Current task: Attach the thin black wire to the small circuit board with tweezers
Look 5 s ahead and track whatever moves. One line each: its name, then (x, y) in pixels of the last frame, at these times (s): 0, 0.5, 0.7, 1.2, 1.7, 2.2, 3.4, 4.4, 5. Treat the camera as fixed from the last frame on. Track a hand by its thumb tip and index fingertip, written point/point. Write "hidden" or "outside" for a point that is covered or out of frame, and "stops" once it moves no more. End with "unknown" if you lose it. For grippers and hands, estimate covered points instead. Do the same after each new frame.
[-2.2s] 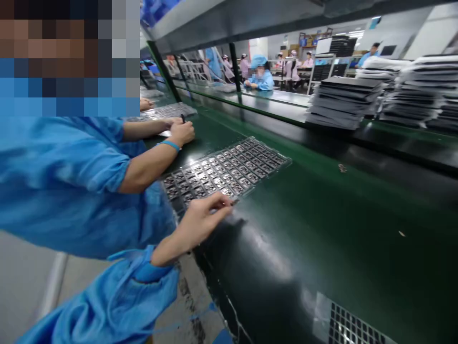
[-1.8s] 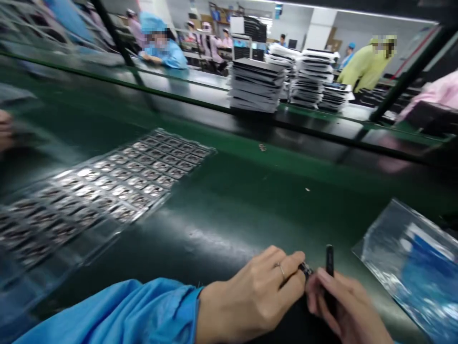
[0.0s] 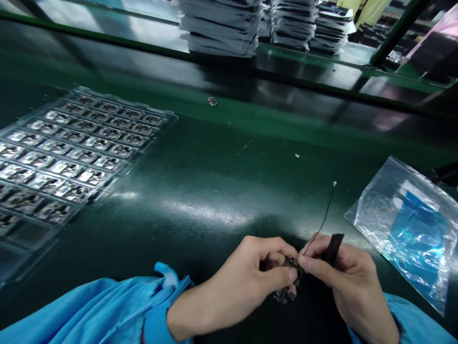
small circuit board: (288, 285) (281, 298) (284, 304) (280, 276) (276, 271) (277, 271) (278, 281) (280, 284) (279, 285)
black tweezers: (333, 251) (329, 260) (327, 253) (361, 251) (353, 269) (352, 263) (354, 260) (350, 260) (347, 259)
thin black wire: (323, 222) (316, 229) (313, 225) (296, 211) (297, 210) (296, 210) (289, 209) (294, 209) (295, 211)
left hand: (300, 276)/(307, 279) (301, 275)/(297, 292) (301, 279)/(295, 297) (292, 254)/(291, 272) (290, 247)/(291, 265) (290, 244)/(293, 264) (288, 251)/(287, 274) (290, 254)/(291, 278) (290, 256)/(290, 280)
right hand: (298, 256)/(306, 273) (296, 262)/(303, 281) (294, 258)/(302, 273) (341, 245)/(325, 259) (316, 264)/(310, 258) (312, 264)/(314, 259) (325, 254)/(323, 258) (323, 256)/(320, 256) (321, 259)/(321, 260)

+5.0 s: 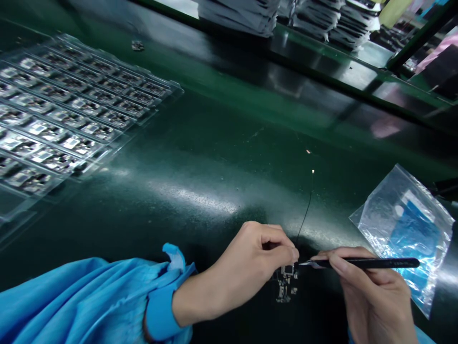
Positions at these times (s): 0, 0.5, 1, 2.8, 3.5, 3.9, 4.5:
small circuit board: (286, 282) (286, 283) (286, 283) (287, 283) (288, 289) stops
black tweezers: (360, 263) (359, 263) (360, 264) (376, 278) (335, 268) stops
thin black wire: (307, 208) (308, 209) (308, 209) (309, 208) (317, 215) stops
left hand: (298, 253)/(298, 278) (296, 252)/(297, 279) (297, 252)/(298, 277) (301, 250)/(300, 274) (301, 257)/(302, 285) (303, 263)/(299, 293) (304, 260)/(303, 290)
right hand: (332, 259)/(331, 261) (332, 256)/(329, 260) (330, 260)/(329, 261) (335, 271)/(329, 288) (301, 271)/(301, 287) (300, 276)/(302, 294) (301, 280)/(304, 294)

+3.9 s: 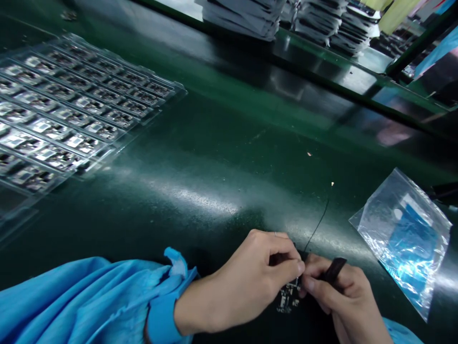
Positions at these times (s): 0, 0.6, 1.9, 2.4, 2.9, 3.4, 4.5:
small circuit board: (289, 294) (290, 294) (302, 285) (304, 271) (302, 271) (303, 283) (302, 284)
black tweezers: (332, 272) (333, 269) (345, 272) (341, 284) (331, 281) (342, 264) (338, 262)
thin black wire: (321, 220) (317, 219) (334, 226) (341, 234) (329, 250) (336, 224) (335, 224)
left hand: (304, 265)/(300, 294) (305, 262)/(304, 291) (305, 276)/(294, 302) (302, 270)/(299, 297) (301, 271)/(298, 301) (311, 274)/(303, 293) (304, 275)/(301, 300)
right hand: (301, 278)/(302, 295) (302, 282)/(305, 296) (311, 276)/(312, 289) (310, 275)/(308, 289) (309, 273)/(309, 285) (310, 270)/(308, 280) (308, 270)/(308, 285)

